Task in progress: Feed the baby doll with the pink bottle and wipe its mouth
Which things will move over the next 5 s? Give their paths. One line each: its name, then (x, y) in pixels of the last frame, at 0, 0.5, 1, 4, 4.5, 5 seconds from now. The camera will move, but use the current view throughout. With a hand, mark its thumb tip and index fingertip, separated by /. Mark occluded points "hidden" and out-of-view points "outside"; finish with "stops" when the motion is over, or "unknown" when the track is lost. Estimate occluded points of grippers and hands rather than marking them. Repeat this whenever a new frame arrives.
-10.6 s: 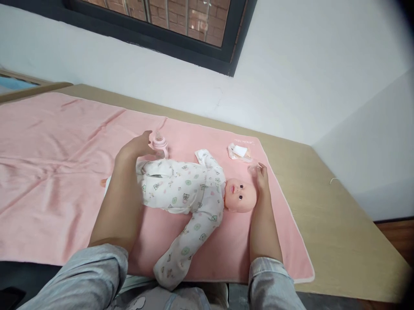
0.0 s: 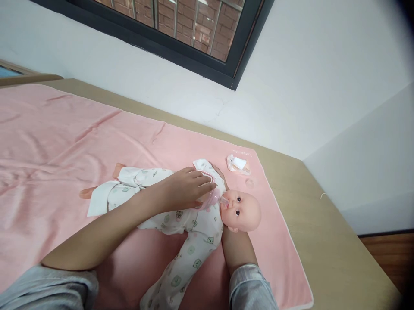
pink baby bottle: (209, 198) (188, 157) (164, 148) (166, 151) stops
baby doll in white pajamas: hidden hidden (181, 203) hidden hidden (199, 213)
left hand: (201, 199)/(213, 189) (183, 161)/(198, 143) (164, 153)/(164, 139) unknown

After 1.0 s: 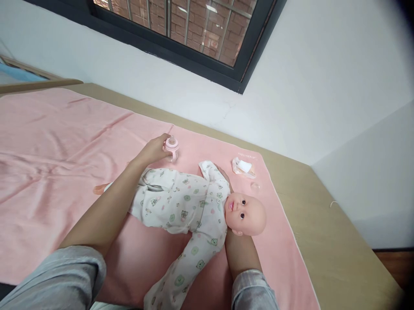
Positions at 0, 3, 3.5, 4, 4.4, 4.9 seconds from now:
baby doll in white pajamas: (186, 203) hidden hidden (203, 214) stops

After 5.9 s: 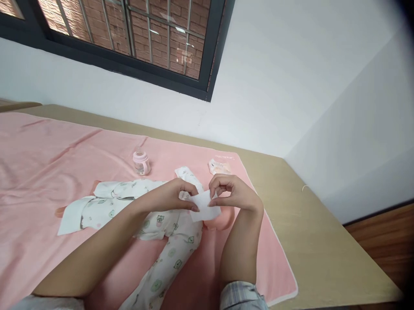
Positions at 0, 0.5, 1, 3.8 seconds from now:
small white wipe: (204, 206) (200, 190) (199, 207) (202, 201)
left hand: (199, 211)/(201, 207) (202, 198)/(202, 200) (200, 205)/(193, 206) (199, 201)/(202, 206)
right hand: (209, 208)/(212, 198) (201, 192)/(207, 180) (220, 180)/(220, 170) (183, 299)/(170, 302)

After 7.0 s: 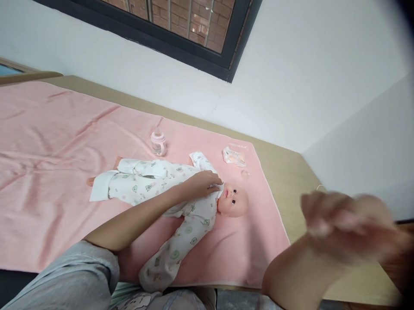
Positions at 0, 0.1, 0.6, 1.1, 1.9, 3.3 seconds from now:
small white wipe: (219, 189) (220, 188) (221, 188) (223, 186) (226, 188) (211, 174)
left hand: (216, 188)/(218, 190) (216, 188)/(219, 189) (217, 186)/(221, 188) (216, 183)/(224, 188) (217, 187)/(228, 195) (203, 167)/(209, 171)

